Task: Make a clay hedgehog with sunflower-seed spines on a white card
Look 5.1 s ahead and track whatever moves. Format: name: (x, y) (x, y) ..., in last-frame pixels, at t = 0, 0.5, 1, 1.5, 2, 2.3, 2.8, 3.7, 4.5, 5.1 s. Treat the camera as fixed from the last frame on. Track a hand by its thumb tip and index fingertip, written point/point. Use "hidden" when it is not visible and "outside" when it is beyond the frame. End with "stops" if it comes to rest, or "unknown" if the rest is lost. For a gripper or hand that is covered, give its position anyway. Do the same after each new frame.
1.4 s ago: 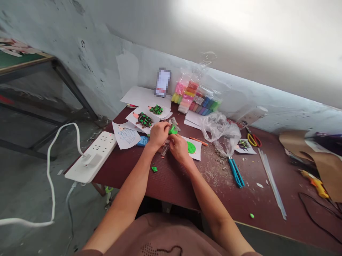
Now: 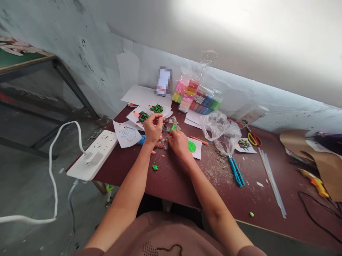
clear packet of brown clay: (162, 144) (163, 143) (176, 126) (177, 128) (178, 130) (180, 132) (180, 131) (178, 130) (169, 131) hidden
left hand: (161, 117)/(164, 116) (166, 121)/(169, 121) (177, 126)/(175, 121) (181, 130)/(176, 129) (181, 133)/(177, 130) (184, 134)/(180, 131) (182, 133)/(179, 130) (184, 132)/(178, 132) (172, 133)/(172, 130) (168, 134)/(166, 135)
right hand: (168, 136)/(169, 136) (166, 141)/(166, 145) (181, 128)/(181, 133) (182, 132)/(180, 135) (178, 137)/(179, 137) (182, 135)/(183, 138) (181, 135)/(185, 137) (180, 134)/(178, 135) (193, 129)/(189, 132) (189, 132)/(190, 133)

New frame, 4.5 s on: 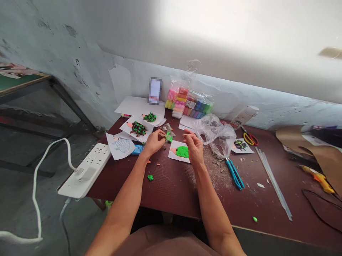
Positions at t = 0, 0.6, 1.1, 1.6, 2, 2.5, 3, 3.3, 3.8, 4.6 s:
clear packet of brown clay: (162, 138) hidden hidden hidden (158, 154) stops
left hand: (166, 140)/(165, 137) (163, 142)/(161, 142) (159, 141)/(160, 142) (180, 138)/(175, 147) (175, 136)/(169, 140) (175, 137)/(173, 138) (178, 137)/(172, 145) (178, 140)/(174, 146) (180, 141)/(173, 147) (172, 133)/(168, 136)
right hand: (185, 135)/(181, 138) (181, 138)/(183, 139) (182, 136)/(182, 141) (173, 142)/(177, 143) (173, 141)/(176, 141) (176, 139)/(178, 142) (174, 141)/(173, 142) (175, 141)/(173, 142) (178, 143)/(177, 146) (174, 141)/(175, 145)

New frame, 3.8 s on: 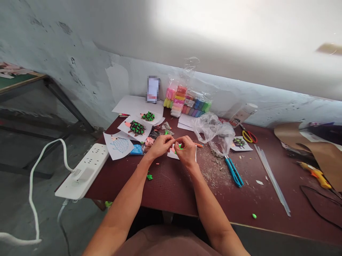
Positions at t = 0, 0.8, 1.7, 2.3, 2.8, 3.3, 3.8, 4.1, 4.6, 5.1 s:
left hand: (179, 139)/(173, 146) (171, 132)/(167, 135) (174, 138)/(171, 141) (166, 144)/(170, 144) stops
right hand: (177, 142)/(176, 144) (173, 140)/(174, 144) (178, 144)/(175, 144) (176, 146)/(174, 145) (174, 146)/(172, 145) (172, 146)/(170, 146) stops

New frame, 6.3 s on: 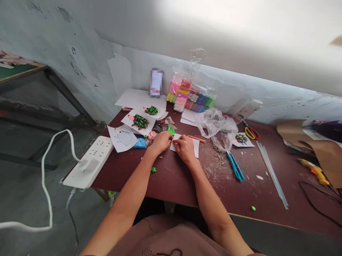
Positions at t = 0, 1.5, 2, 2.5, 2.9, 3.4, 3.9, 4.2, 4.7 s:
left hand: (169, 140)/(172, 140) (169, 139)/(173, 139) (171, 137)/(174, 138) (170, 136)/(168, 138) (162, 137)/(167, 138) stops
right hand: (175, 141)/(172, 142) (177, 142)/(171, 140) (192, 137)/(186, 135) (198, 141)/(193, 140) (202, 142)/(198, 140) (201, 139)/(201, 140) (200, 140)/(198, 142) stops

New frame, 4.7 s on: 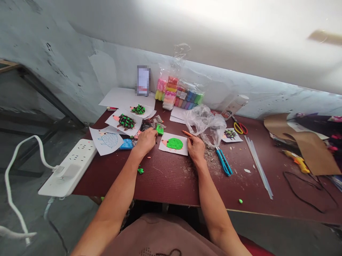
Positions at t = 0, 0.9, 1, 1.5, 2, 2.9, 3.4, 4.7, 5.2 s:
left hand: (153, 135)/(157, 136) (154, 135)/(156, 137) (154, 134)/(156, 135) (155, 135)/(157, 136) (157, 133)/(161, 129) (163, 134)/(164, 137) (160, 133)/(163, 133) (193, 122)/(201, 114) (195, 121)/(203, 113)
right hand: (189, 139)/(187, 140) (191, 139)/(189, 140) (191, 139)/(189, 140) (192, 138)/(189, 139) (187, 137)/(185, 141) (186, 138)/(184, 141) (199, 138)/(199, 137) (197, 133)/(195, 131) (197, 122)/(198, 119)

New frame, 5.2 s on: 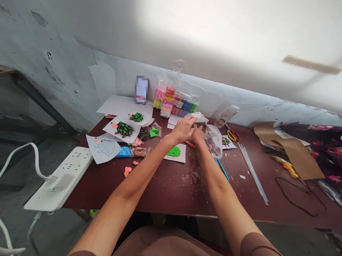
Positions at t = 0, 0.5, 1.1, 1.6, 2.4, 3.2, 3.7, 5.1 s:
clear plastic bag of sunflower seeds: (205, 133) (204, 132) (200, 130) (198, 128) (194, 122) (198, 125) stops
left hand: (191, 128)/(198, 120) (190, 131)/(197, 123) (183, 142)/(187, 144) (185, 142)/(186, 138) (181, 140)/(183, 136) (167, 143)/(170, 140) (161, 144)/(165, 142) (162, 145)/(164, 144)
right hand: (193, 129)/(194, 127) (201, 125)/(198, 129) (193, 134)/(193, 133) (190, 131)/(191, 130) (190, 127)/(189, 128) (195, 149)/(193, 148) (203, 147)/(197, 146) (190, 147)/(187, 148)

